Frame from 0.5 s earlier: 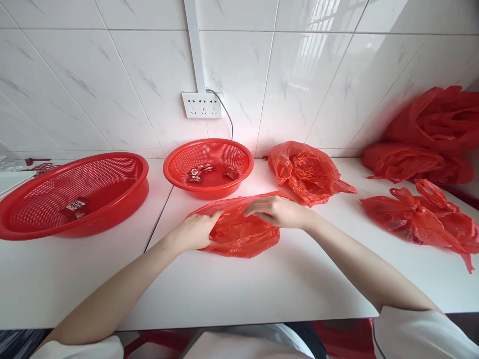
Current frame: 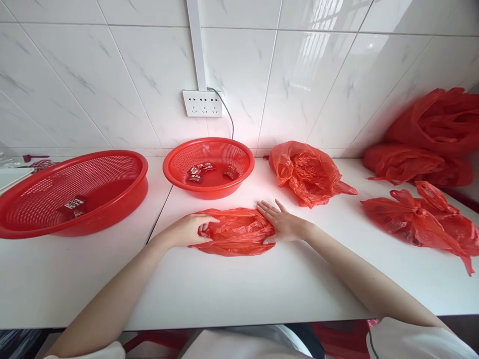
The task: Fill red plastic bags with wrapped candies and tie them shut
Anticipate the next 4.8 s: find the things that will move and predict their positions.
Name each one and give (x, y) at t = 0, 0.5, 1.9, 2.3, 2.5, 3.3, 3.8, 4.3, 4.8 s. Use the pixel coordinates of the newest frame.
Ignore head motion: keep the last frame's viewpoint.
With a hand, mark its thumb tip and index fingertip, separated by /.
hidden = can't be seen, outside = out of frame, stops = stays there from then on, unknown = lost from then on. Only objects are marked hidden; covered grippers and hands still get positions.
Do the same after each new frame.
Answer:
red plastic bag: (237, 232) (246, 236) stops
red plastic colander: (209, 167) (207, 164) (206, 145) (220, 147) (227, 146) (215, 144) (229, 146) (210, 141) (212, 143)
dark red candy with white label: hidden hidden (246, 201) (245, 231) stops
dark red wrapped candy: hidden hidden hidden hidden (224, 198) (245, 224) hidden hidden hidden
red and white wrapped candy: hidden hidden hidden hidden hidden (209, 195) (223, 202) (237, 204) (235, 237)
left hand: (215, 238)/(222, 224) (202, 192)/(212, 194) (208, 205)/(214, 197) (214, 210)/(221, 201) (215, 211)/(222, 201) (211, 207)/(218, 200) (219, 213)/(223, 203) (211, 206)/(218, 199) (212, 207)/(218, 196)
right hand: (265, 242)/(256, 206) (248, 185)/(240, 162) (244, 203)/(240, 206) (230, 211)/(222, 193) (227, 218)/(216, 201) (245, 207)/(239, 206) (226, 219)/(214, 204) (238, 200)/(228, 193) (235, 197)/(236, 210)

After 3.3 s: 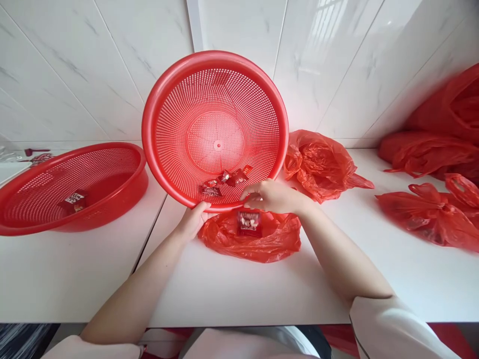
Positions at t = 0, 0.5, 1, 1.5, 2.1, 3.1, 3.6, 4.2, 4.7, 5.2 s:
red plastic colander: (216, 133) (231, 134) (210, 129) (212, 131) (218, 137) (225, 138) (221, 139) (216, 134) (216, 135) (227, 139)
red and white wrapped candy: (210, 189) (225, 197) (241, 200) (238, 240) stops
shiny red wrapped candy: (224, 177) (224, 177) (224, 177) (224, 177) (239, 195) (247, 239) (247, 239) (247, 239) hidden hidden
red and white wrapped candy: hidden hidden hidden (228, 180) (228, 180) (234, 185) (234, 200) (236, 198) (245, 229) (247, 239)
red patterned candy packet: (238, 177) (238, 177) (238, 177) (238, 177) (238, 177) (238, 177) (238, 177) (238, 177) (238, 177) (240, 197)
left hand: (213, 203)/(220, 194) (221, 209)/(226, 198) (213, 201)/(219, 194) (213, 202)/(219, 190) (215, 205)/(222, 197) (219, 208)/(227, 197) (217, 206)/(226, 198) (213, 203)/(219, 200) (214, 203)/(220, 201) (217, 206)/(225, 200)
right hand: (249, 202)/(243, 202) (229, 216)/(216, 199) (242, 196)/(230, 188) (238, 192)/(240, 206) (235, 202)/(226, 197) (235, 192)/(232, 185) (235, 202)/(228, 202) (238, 196)/(232, 192) (239, 193)/(241, 210) (238, 217)/(227, 195)

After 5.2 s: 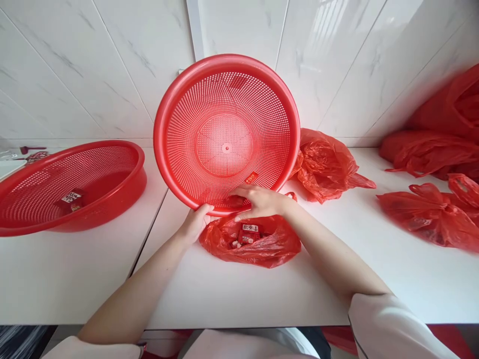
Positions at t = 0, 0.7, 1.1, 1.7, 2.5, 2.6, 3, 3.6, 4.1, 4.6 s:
red plastic colander: (226, 137) (222, 134) (222, 135) (225, 135) (210, 135) (210, 135) (214, 134) (203, 130) (211, 107) outside
red patterned candy packet: (239, 197) (244, 191) (244, 195) (257, 233) stops
small orange-red wrapped candy: (252, 177) (252, 177) (248, 180) (245, 183) (237, 202) (237, 202) (240, 203) (231, 234) stops
left hand: (216, 206)/(224, 199) (213, 204)/(221, 197) (214, 205)/(222, 196) (215, 205)/(223, 197) (209, 201)/(211, 202) (209, 201)/(212, 201) (209, 201)/(209, 206) (202, 197)/(204, 200) (193, 199)/(212, 198) (123, 201)/(93, 198)
right hand: (237, 217)/(227, 195) (238, 200)/(236, 197) (236, 193)/(232, 186) (238, 189)/(239, 184) (242, 204)/(236, 206) (241, 204)/(236, 204) (243, 204)/(243, 204) (248, 197)/(237, 183) (256, 170)/(264, 154) (380, 118)/(432, 82)

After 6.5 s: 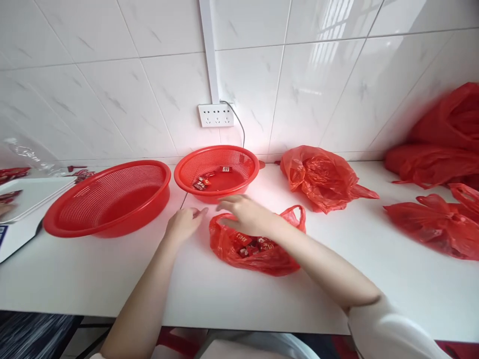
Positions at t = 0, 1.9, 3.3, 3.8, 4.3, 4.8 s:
red plastic bag: (256, 246) (258, 207) (246, 209) (243, 211) (246, 204) (241, 211)
left hand: (206, 210)/(195, 224) (244, 197)/(249, 194) (255, 192)/(255, 191) (244, 171)/(245, 203) (242, 165)/(261, 172) (239, 164)/(253, 174)
right hand: (222, 220)/(215, 212) (286, 199)/(284, 196) (260, 186)/(263, 185) (267, 173)/(254, 169) (271, 181)/(255, 167) (255, 199)/(247, 157)

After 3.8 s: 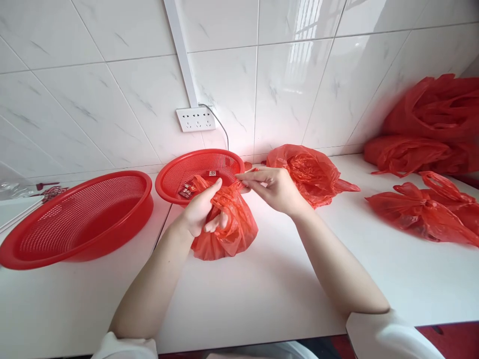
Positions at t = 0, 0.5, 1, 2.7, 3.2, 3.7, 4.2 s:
red plastic bag: (225, 223) (225, 216) (222, 224) (259, 220) (305, 202) (398, 208) (398, 208)
left hand: (223, 180)/(226, 215) (219, 174)/(241, 179) (215, 174)/(234, 182) (220, 191)/(218, 173) (221, 194)/(223, 184) (225, 197)/(226, 189) (227, 199)/(230, 193)
right hand: (245, 181)/(233, 177) (247, 190)/(231, 176) (236, 209)/(223, 166) (261, 206)/(264, 195) (324, 192)/(323, 196) (405, 163)/(401, 162) (315, 160)/(311, 157)

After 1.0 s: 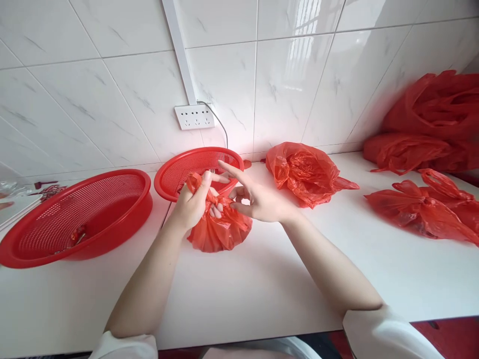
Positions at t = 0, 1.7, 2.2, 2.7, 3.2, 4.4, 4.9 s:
red plastic bag: (220, 221) (257, 218) (301, 200) (396, 208) stops
left hand: (213, 172)/(232, 180) (219, 189)/(217, 171) (220, 192)/(222, 182) (224, 195)/(225, 187) (226, 197)/(228, 191) (231, 212)/(227, 212) (245, 213)/(238, 221)
right hand: (234, 207)/(221, 163) (260, 204)/(263, 193) (323, 190)/(322, 194) (404, 160)/(400, 160) (315, 158)/(311, 155) unknown

